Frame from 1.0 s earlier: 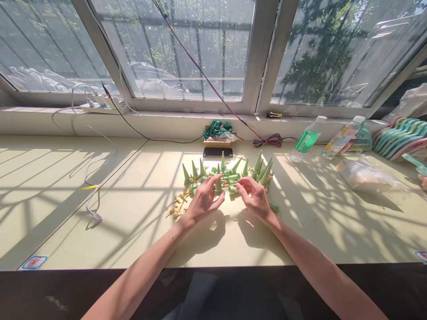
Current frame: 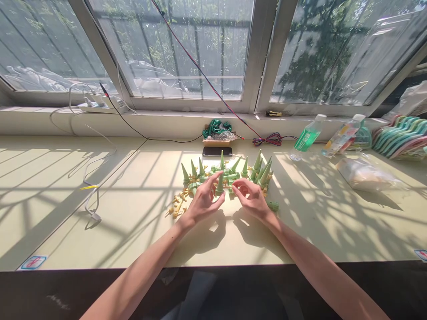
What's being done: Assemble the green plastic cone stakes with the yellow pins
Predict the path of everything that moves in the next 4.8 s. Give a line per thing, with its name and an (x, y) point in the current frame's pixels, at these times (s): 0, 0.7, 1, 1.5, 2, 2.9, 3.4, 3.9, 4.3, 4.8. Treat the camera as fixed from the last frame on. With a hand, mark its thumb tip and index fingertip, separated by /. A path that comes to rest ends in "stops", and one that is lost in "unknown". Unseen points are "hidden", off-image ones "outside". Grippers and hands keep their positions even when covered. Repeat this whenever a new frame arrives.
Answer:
right hand: (234, 189)/(232, 188) (233, 190)/(231, 189) (232, 190)/(230, 190) (232, 189)/(231, 190) (233, 187)/(235, 196) (233, 186)/(239, 198) (233, 187)/(237, 196) (234, 184)/(238, 198) (230, 191)/(230, 190) (232, 188)/(234, 196)

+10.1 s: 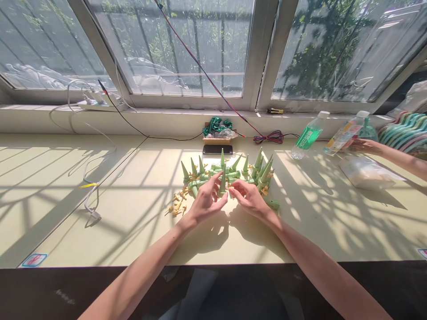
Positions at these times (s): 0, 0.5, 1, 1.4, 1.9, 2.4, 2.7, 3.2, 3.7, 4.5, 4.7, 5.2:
left hand: (226, 194)/(225, 172) (226, 194)/(225, 173) (226, 194)/(225, 173) (226, 195)/(225, 173) (226, 194)/(225, 173) (226, 195)/(226, 174) (227, 194)/(225, 174) (226, 195)/(226, 174) (227, 194)/(225, 175) (230, 196)/(228, 182) (231, 195)/(228, 182) (231, 194)/(231, 188)

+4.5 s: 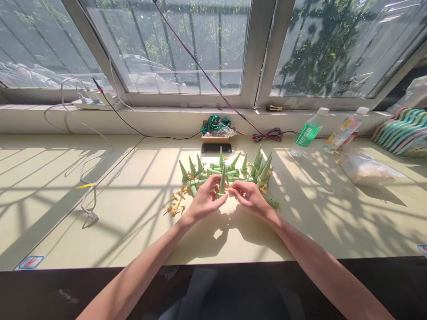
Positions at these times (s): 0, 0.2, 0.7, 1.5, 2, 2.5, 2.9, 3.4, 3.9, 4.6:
green plastic cone stake: (222, 183) (221, 182) (221, 182) (222, 183) (221, 181) (221, 182) (223, 183) (223, 184) (223, 183) (225, 191)
left hand: (229, 195)/(227, 181) (230, 193)/(226, 181) (230, 193)/(230, 187) (231, 195)/(230, 188) (231, 194)/(229, 186) (231, 194)/(230, 186) (230, 195)/(230, 186) (229, 195)/(230, 186) (231, 196)/(228, 185) (228, 196)/(228, 198)
right hand: (229, 190)/(233, 196) (229, 189)/(231, 193) (229, 192)/(230, 190) (230, 191)/(231, 194) (229, 190)/(230, 191) (229, 191)/(231, 192) (229, 192)/(232, 194) (229, 191)/(231, 194) (232, 182)/(231, 182) (230, 190)/(230, 192)

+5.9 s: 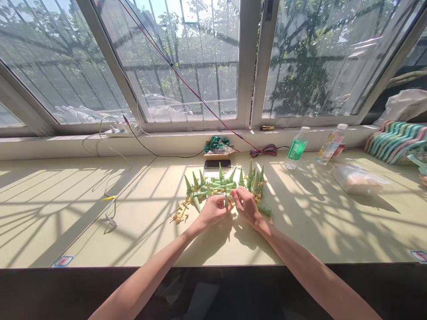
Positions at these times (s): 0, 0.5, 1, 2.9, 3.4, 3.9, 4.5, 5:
left hand: (232, 206)/(230, 209) (233, 207)/(224, 212) (232, 206)/(231, 211) (229, 212)/(232, 210) (227, 214)/(232, 214) (228, 212)/(235, 212) (228, 208)/(232, 207) (222, 193)/(226, 204)
right hand: (234, 192)/(234, 202) (233, 192)/(236, 203) (230, 198)/(229, 200) (239, 174)/(238, 175) (230, 195)/(232, 196) (230, 201)/(228, 198) (231, 200)/(227, 198) (225, 208)/(220, 198)

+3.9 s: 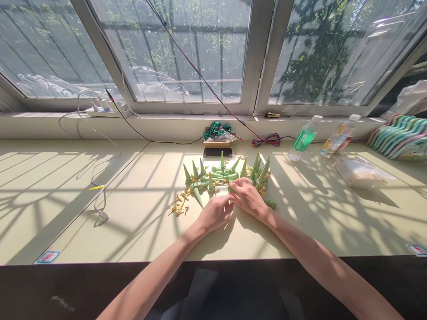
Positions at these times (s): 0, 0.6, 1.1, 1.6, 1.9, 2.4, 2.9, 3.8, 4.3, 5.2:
green plastic cone stake: (231, 190) (231, 189) (226, 191) (226, 191) (225, 184) (233, 189) stops
left hand: (230, 205)/(238, 204) (230, 200)/(234, 199) (225, 185)/(227, 196) (226, 188)/(230, 194) (224, 185)/(225, 194) (231, 192)/(232, 199) (230, 197)/(233, 200) (212, 197)/(210, 196) (190, 211)/(186, 186) unknown

